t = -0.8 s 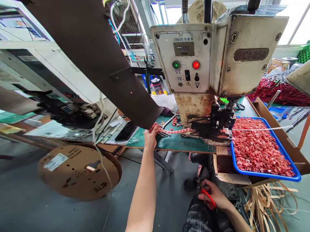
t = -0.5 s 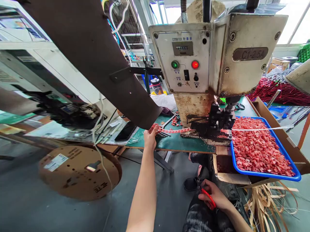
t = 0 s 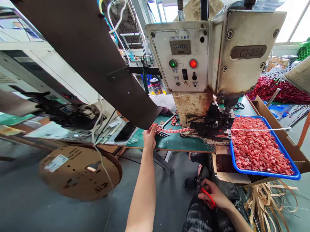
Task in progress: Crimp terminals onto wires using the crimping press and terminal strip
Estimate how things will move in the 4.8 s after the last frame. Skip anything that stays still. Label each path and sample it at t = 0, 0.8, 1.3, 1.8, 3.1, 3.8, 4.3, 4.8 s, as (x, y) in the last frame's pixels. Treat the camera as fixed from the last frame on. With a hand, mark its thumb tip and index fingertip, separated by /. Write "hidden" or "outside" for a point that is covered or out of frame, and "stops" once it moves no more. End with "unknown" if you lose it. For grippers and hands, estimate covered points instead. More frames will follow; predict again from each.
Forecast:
left hand: (156, 124)/(157, 125) (154, 123)/(153, 123) (160, 125)/(158, 125) (151, 122)/(150, 120) (159, 123)/(157, 123) (156, 123)/(159, 126) (155, 123)/(156, 124) (151, 117)/(150, 117)

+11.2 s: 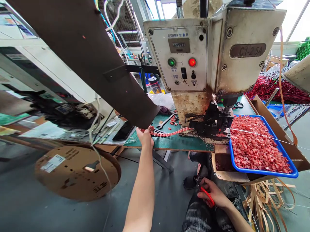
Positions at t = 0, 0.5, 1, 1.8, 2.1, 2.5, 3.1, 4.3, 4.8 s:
red-handled scissors: (206, 193) (229, 157) (224, 151) (198, 216) (196, 194) stops
right hand: (194, 196)/(201, 189) (226, 158)/(225, 155) (223, 148)/(223, 149) (194, 215)/(190, 212) (192, 194)/(189, 190) stops

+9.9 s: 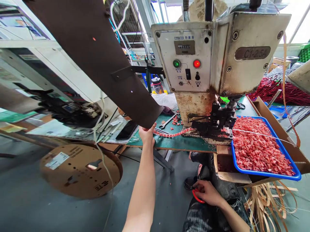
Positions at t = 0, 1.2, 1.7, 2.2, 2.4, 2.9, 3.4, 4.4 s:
red-handled scissors: (197, 194) (202, 204) (195, 204) (199, 206) (200, 205) (202, 203) (204, 208) (209, 209)
left hand: (157, 122)/(148, 122) (172, 230)/(187, 191) outside/(204, 191) outside/(207, 190) outside/(206, 191) outside/(208, 191) outside/(210, 194) outside/(215, 195)
right hand: (194, 194)/(191, 190) (200, 206)/(193, 194) (206, 210)/(197, 196) (243, 176)/(235, 170) (248, 171)/(240, 167) (240, 141)/(235, 132) (243, 130)/(240, 122) (250, 144)/(245, 135)

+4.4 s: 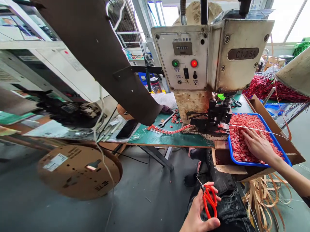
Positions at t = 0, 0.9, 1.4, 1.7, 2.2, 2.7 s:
red-handled scissors: (207, 197) (217, 197) (217, 198) (220, 198) stops
left hand: (215, 227)/(213, 185) (225, 231)/(222, 187) (225, 231)/(222, 187) (228, 231)/(225, 187) stops
right hand: (245, 138)/(240, 130) (237, 135)/(234, 127) (248, 137)/(240, 127) (244, 136)/(238, 128) (242, 138)/(236, 131) (231, 132)/(229, 124)

